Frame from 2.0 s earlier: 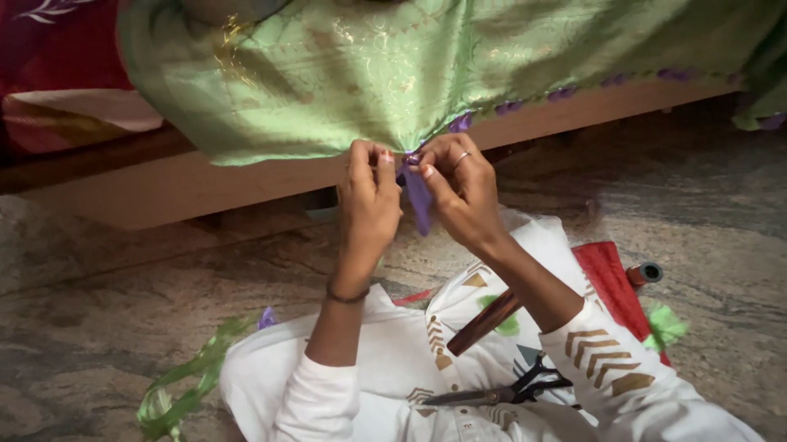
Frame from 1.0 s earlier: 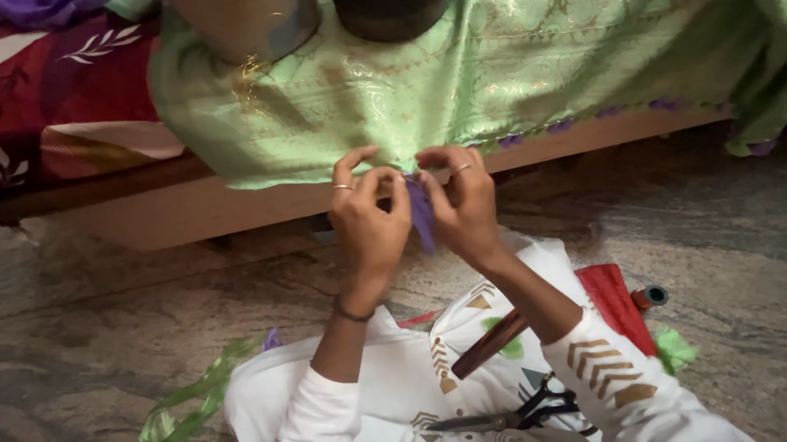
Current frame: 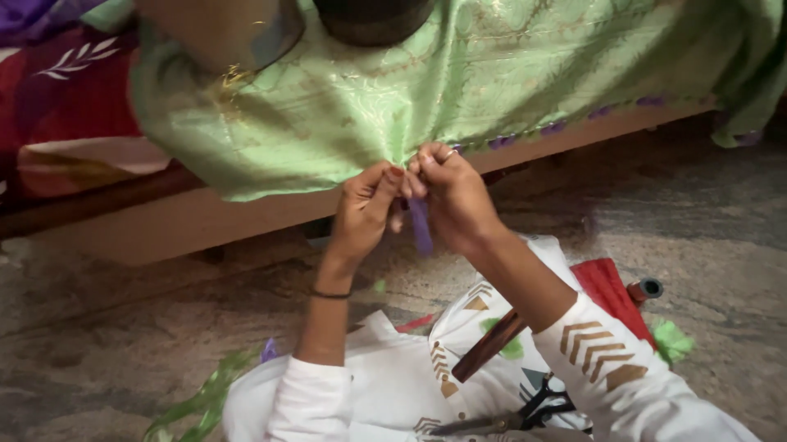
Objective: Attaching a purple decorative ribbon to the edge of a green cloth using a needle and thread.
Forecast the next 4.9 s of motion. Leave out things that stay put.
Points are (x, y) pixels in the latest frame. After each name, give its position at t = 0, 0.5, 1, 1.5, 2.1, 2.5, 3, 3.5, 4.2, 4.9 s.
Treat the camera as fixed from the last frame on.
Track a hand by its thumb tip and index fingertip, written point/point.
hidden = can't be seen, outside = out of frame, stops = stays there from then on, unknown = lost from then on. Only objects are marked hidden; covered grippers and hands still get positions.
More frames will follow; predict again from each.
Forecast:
black-handled scissors: (516, 420) (516, 420) (516, 420) (522, 441) (561, 391) (499, 273) (490, 267) (510, 249) (516, 196) (489, 183)
purple thread bundle with needle: (419, 221) (412, 221) (414, 198) (407, 220) (403, 203) (411, 233) (403, 218) (405, 196) (406, 247) (398, 240)
green cloth with tassels: (406, 98) (403, 109) (368, 115) (382, 107) (378, 96) (393, 109) (394, 112) (392, 104) stops
left hand: (394, 171)/(416, 183) (377, 185)/(389, 177) (401, 187)/(381, 189) (393, 188)/(380, 175) (377, 185)/(378, 182) (378, 193)/(381, 192) (379, 195)/(381, 196) (384, 179)/(381, 169) (394, 195)/(406, 196) (388, 200)/(404, 201)
right hand: (423, 154)/(420, 157) (433, 207)/(436, 201) (543, 402)/(545, 400) (533, 420)/(553, 423) (580, 420)/(582, 403) (520, 313)/(524, 321) (501, 300)/(516, 309) (522, 280)/(540, 289) (536, 242)/(565, 218) (512, 224)/(517, 189)

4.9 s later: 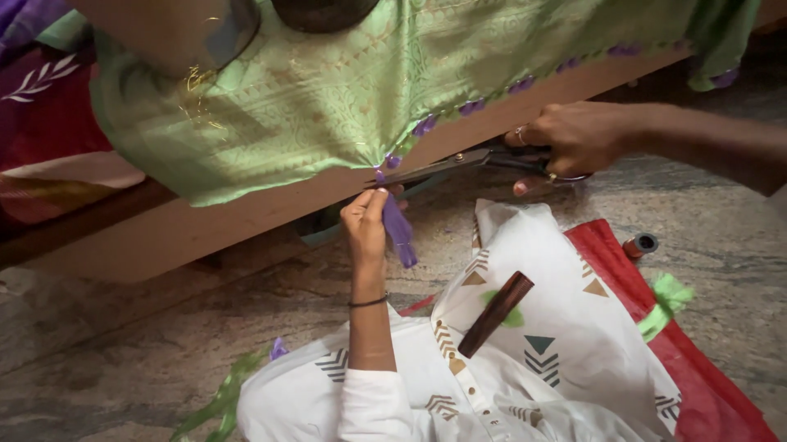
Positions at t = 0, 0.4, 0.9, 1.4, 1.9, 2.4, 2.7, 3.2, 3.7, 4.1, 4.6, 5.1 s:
black-handled scissors: (484, 157) (484, 159) (484, 161) (484, 166) (587, 349) (554, 363) stops
brown comb: (496, 314) (496, 314) (496, 314) (496, 314) (496, 314) (496, 314) (496, 314) (496, 314) (496, 314) (514, 310) (561, 252) (570, 228)
purple thread bundle with needle: (398, 230) (397, 219) (402, 230) (400, 221) (399, 212) (411, 213) (431, 212) (474, 189) (549, 214) (636, 157) (612, 219) (584, 234)
left hand: (383, 189)/(399, 189) (382, 189)/(398, 188) (381, 191)/(397, 190) (381, 189)/(395, 191) (371, 189)/(383, 184) (368, 191)/(382, 185) (360, 210)/(364, 204) (410, 213)/(407, 204) (505, 207)/(509, 197) (554, 138)/(567, 130) (523, 276)/(535, 276) (504, 286)/(512, 276)
right hand: (514, 196)/(514, 160) (514, 198)/(520, 164) (511, 198)/(521, 160) (519, 201)/(512, 168) (606, 370)/(599, 356) (447, 263)/(442, 240) (493, 241)/(493, 250) (538, 234)/(540, 236) (536, 219)/(536, 205) (540, 304)/(531, 295) (597, 269)/(581, 248) (581, 237)/(568, 224)

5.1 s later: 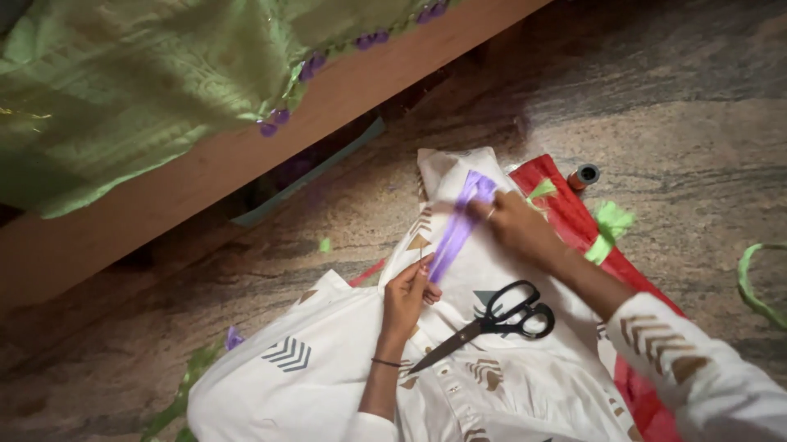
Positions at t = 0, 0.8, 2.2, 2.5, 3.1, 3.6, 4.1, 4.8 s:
black-handled scissors: (484, 324) (484, 324) (484, 324) (484, 324) (485, 317) (432, 147) (429, 125) (403, 117)
brown comb: (465, 209) (468, 205) (413, 324) stops
purple thread bundle with needle: (460, 225) (444, 237) (277, 400) stops
green cloth with tassels: (215, 68) (215, 68) (215, 68) (215, 68) (248, 69) (242, 75) (243, 70) (243, 65)
right hand: (491, 209)/(478, 196) (479, 192)/(480, 176) (475, 256)/(474, 247) (477, 318)/(483, 308) (521, 320)/(510, 306) (465, 184)/(454, 148) (467, 132)/(461, 92) (440, 144)/(430, 96)

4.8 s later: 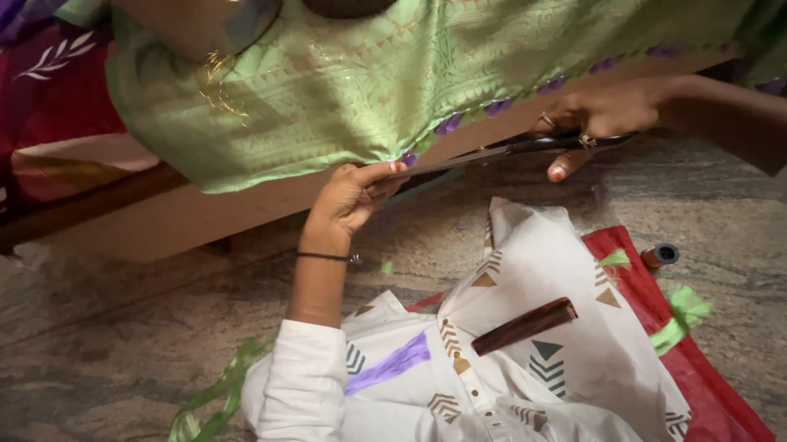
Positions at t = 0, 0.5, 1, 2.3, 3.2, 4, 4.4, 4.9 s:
black-handled scissors: (509, 149) (526, 163) (521, 153) (521, 155) (535, 161) (539, 171) (526, 160) (561, 206)
right hand: (551, 178)/(542, 134) (584, 177)/(559, 148) (557, 183)/(548, 134) (560, 181)/(550, 140) (570, 189)/(561, 149) (579, 196)/(564, 157) (559, 191)/(546, 155) (566, 242)/(573, 226)

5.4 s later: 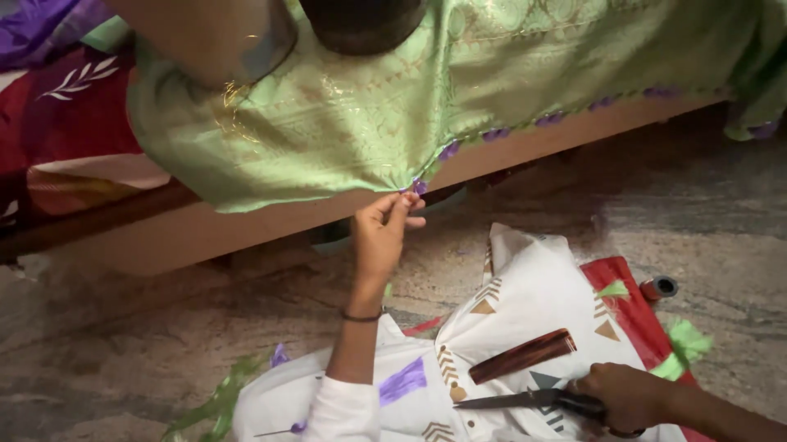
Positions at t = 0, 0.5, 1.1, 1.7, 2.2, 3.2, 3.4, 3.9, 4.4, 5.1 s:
black-handled scissors: (544, 399) (533, 393) (533, 393) (533, 393) (533, 393) (539, 382) (541, 323) (532, 210) (519, 202) (514, 200)
green cloth with tassels: (408, 108) (411, 98) (402, 97) (421, 90) (428, 84) (449, 85) (445, 73) (453, 62) (449, 64) (445, 67)
left hand: (405, 195)/(416, 195) (406, 201)/(414, 196) (417, 168)/(417, 155) (418, 185)/(400, 174) (424, 183)/(408, 169) (410, 152)/(420, 149) (410, 135)/(414, 136) (414, 128)/(422, 133) (412, 134)/(419, 137) (408, 134)/(413, 138)
right hand: (595, 434)/(584, 404) (418, 185)/(412, 182) (415, 193)/(402, 195) (431, 185)/(432, 184) (432, 187)/(427, 187) (588, 421)/(584, 403) (540, 367)/(561, 360) (522, 277)/(546, 259) (512, 263)/(540, 252) (506, 258)/(534, 249)

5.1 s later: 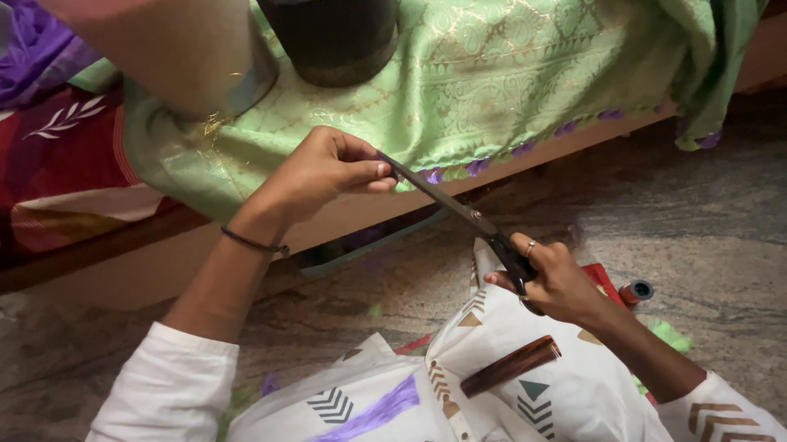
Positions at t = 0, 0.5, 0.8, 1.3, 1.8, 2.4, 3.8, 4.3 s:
black-handled scissors: (489, 232) (530, 362) (522, 433) (511, 432) (524, 409) (512, 217) (505, 202) (495, 201)
green cloth with tassels: (416, 104) (387, 123) (373, 132) (370, 135) (376, 136) stops
left hand: (385, 169)/(390, 172) (391, 242)/(384, 228) (350, 204)/(351, 208) (354, 202)/(355, 198) (372, 209)/(371, 198) (375, 217)/(376, 209) (374, 219)/(379, 216) (375, 218)/(380, 215)
right hand: (488, 281)/(515, 270) (544, 394)/(558, 379) outside/(555, 432) (559, 436)/(546, 415) (571, 416)/(555, 401) (563, 242)/(548, 203) (557, 218)/(540, 183) (536, 223)/(526, 181)

